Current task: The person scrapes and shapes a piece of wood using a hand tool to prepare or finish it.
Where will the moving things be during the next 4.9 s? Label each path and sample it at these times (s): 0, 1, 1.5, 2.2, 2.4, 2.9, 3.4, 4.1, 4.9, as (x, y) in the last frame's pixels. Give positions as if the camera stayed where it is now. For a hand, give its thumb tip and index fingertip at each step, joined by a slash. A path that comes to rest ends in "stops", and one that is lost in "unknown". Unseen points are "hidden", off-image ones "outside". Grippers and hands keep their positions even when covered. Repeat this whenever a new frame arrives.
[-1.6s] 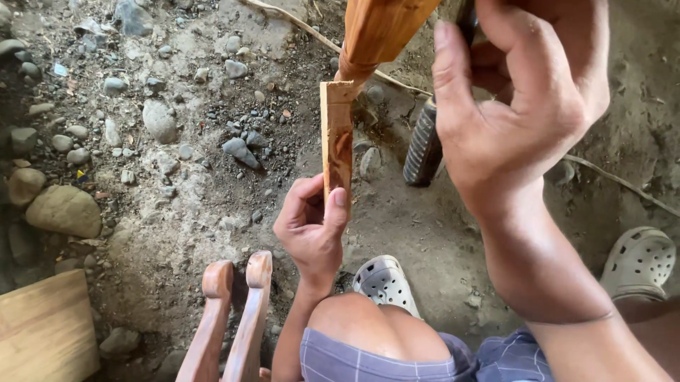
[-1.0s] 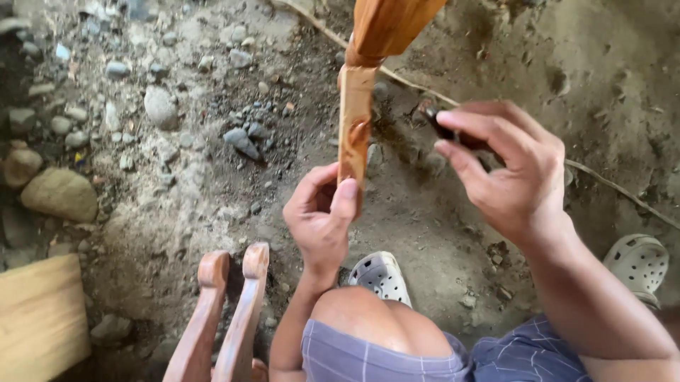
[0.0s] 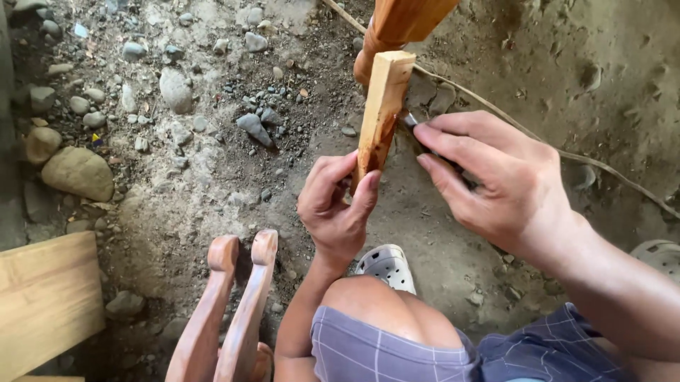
small wooden strip with reddish putty: (380, 120) (391, 131) (392, 127) (381, 125) (379, 124) (372, 124) (365, 125) (345, 127) (326, 127)
black-handled chisel: (446, 157) (446, 162) (451, 156) (544, 108) (627, 47) (604, 43) (533, 69) (448, 99) (478, 158)
left hand: (375, 174)/(358, 154) (374, 175)/(376, 155) (380, 174)/(370, 155) (375, 175)/(366, 158) (370, 175)/(362, 157) (365, 176)/(356, 159) (361, 176)/(351, 157) (343, 173)/(334, 155) (330, 172)/(324, 158)
right hand: (427, 161)/(423, 133) (429, 161)/(423, 144) (454, 154)/(440, 136) (535, 88)/(509, 74) (611, 22)/(577, 26) (597, 13)/(560, 13) (581, 46)/(544, 25) (473, 25)/(500, 6) (456, 116)/(468, 84)

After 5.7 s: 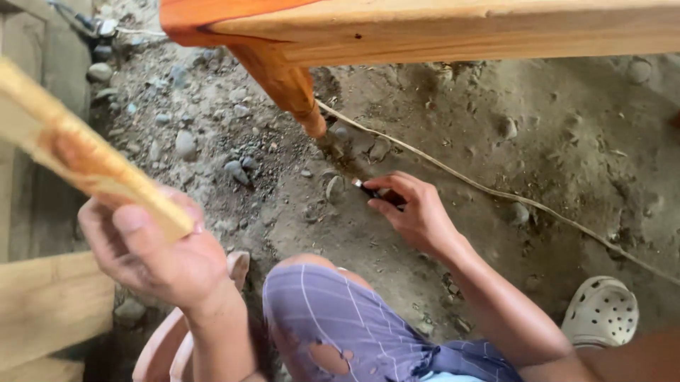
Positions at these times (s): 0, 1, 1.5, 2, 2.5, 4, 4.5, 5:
small wooden strip with reddish putty: (80, 154) (344, 158) (315, 161) (349, 139) (349, 137) outside outside outside
black-handled chisel: (385, 197) (461, 137) (355, 208) (417, 196) (414, 215) (241, 81) outside (333, 33)
left hand: (131, 212)/(141, 201) (313, 208)/(320, 200) (283, 201)/(299, 197) (326, 181)/(322, 171) (320, 181)/(313, 168) outside outside outside
right hand: (370, 207)/(367, 188) (445, 135)/(461, 107) (333, 207)/(328, 182) (393, 186)/(390, 162) (394, 203)/(385, 177) (237, 81)/(229, 36) (243, 29)/outside (359, 70)/(326, 29)

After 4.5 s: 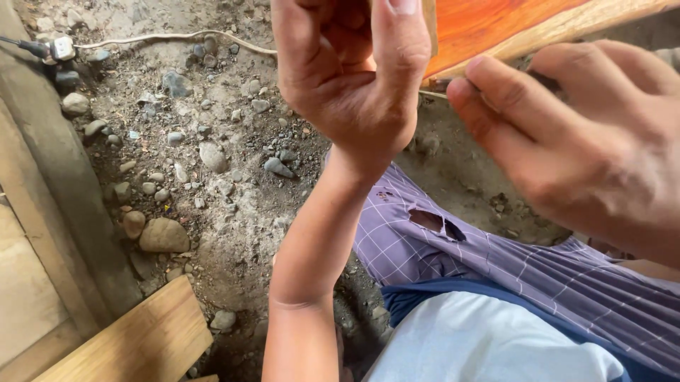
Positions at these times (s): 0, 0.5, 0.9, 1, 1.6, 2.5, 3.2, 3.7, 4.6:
small wooden strip with reddish putty: (428, 21) (450, 10) outside outside (591, 132) (642, 150) (659, 159) (661, 163) hidden
black-handled chisel: (537, 80) (544, 91) (533, 187) (546, 181) (674, 193) (673, 200) (673, 208) outside (658, 103)
left hand: outside outside outside outside (583, 186)/(556, 173) (628, 199)/(605, 184) (644, 208)/(622, 192) (652, 210)/(629, 192) outside
right hand: (497, 123)/(465, 85) (576, 121)/(551, 96) (520, 178)/(528, 151) (533, 169)/(545, 143) (629, 182)/(670, 164) (658, 182)/(669, 156) (661, 182)/(632, 170) (674, 174)/outside (653, 95)/(675, 72)

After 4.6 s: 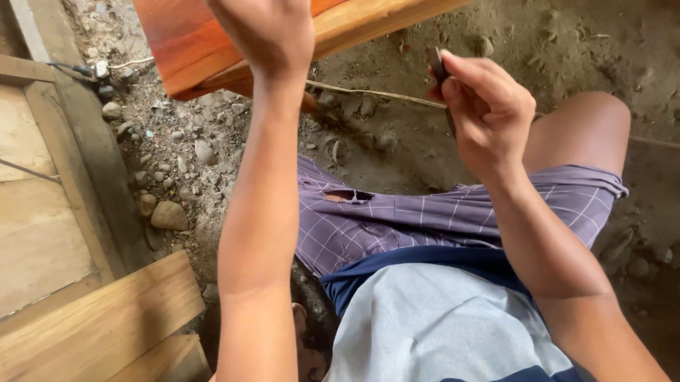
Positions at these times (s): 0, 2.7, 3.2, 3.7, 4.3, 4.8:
black-handled chisel: (445, 90) hidden hidden outside (413, 46) (448, 146)

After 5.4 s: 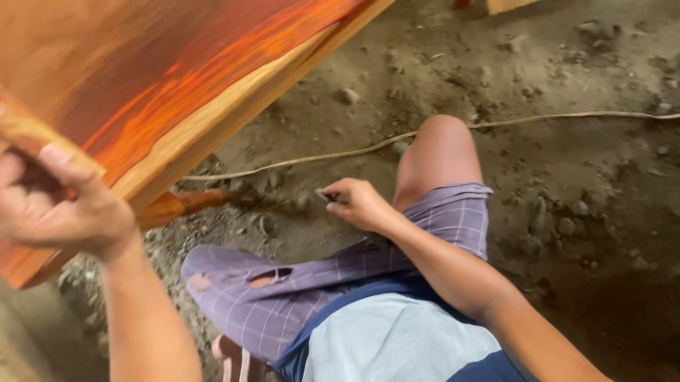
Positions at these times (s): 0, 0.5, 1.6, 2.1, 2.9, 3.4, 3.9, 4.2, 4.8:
small wooden strip with reddish putty: (27, 129) (319, 138) (463, 315) (571, 249) outside outside outside outside outside
black-handled chisel: (338, 199) (383, 228) outside outside outside outside hidden outside outside
left hand: (55, 151)/(52, 154) (303, 193)/(290, 180) outside/(416, 365) (584, 329)/(528, 297) outside outside outside outside outside
right hand: (331, 208)/(326, 191) (338, 213)/(330, 199) (478, 366)/(466, 354) (575, 268)/(554, 261) outside outside outside outside outside

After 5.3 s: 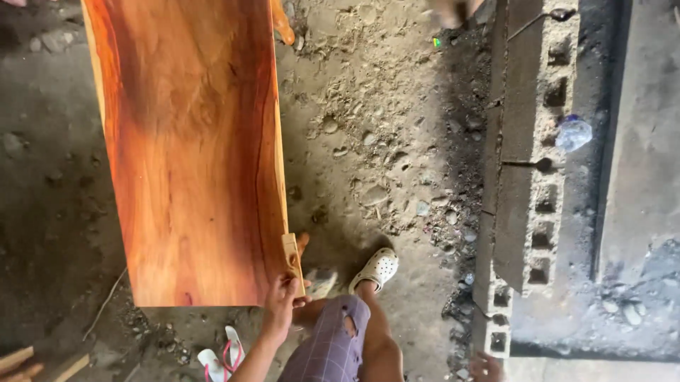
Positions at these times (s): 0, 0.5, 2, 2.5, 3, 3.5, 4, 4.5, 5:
small wooden strip with reddish putty: (293, 264) (314, 250) (382, 142) (291, 274) (265, 155) (333, 68) (326, 68) (314, 79) (316, 80)
black-handled chisel: hidden hidden (564, 77) (462, 45) (339, 8) (371, 33) (338, 54) (346, 71) (337, 80)
left hand: (290, 280)/(294, 277) (320, 252)/(324, 250) (397, 147)/(405, 156) (306, 265)/(313, 266) (277, 159)/(282, 162) (344, 81)/(343, 87) (333, 90)/(329, 92) (326, 97)/(321, 95) (326, 99)/(318, 95)
right hand: (470, 359)/(475, 349) (496, 252)/(489, 248) (540, 71)/(538, 78) outside (326, 4)/(324, 9) (362, 20)/(360, 14) (335, 42)/(332, 41) (341, 72)/(339, 67) (333, 83)/(329, 76)

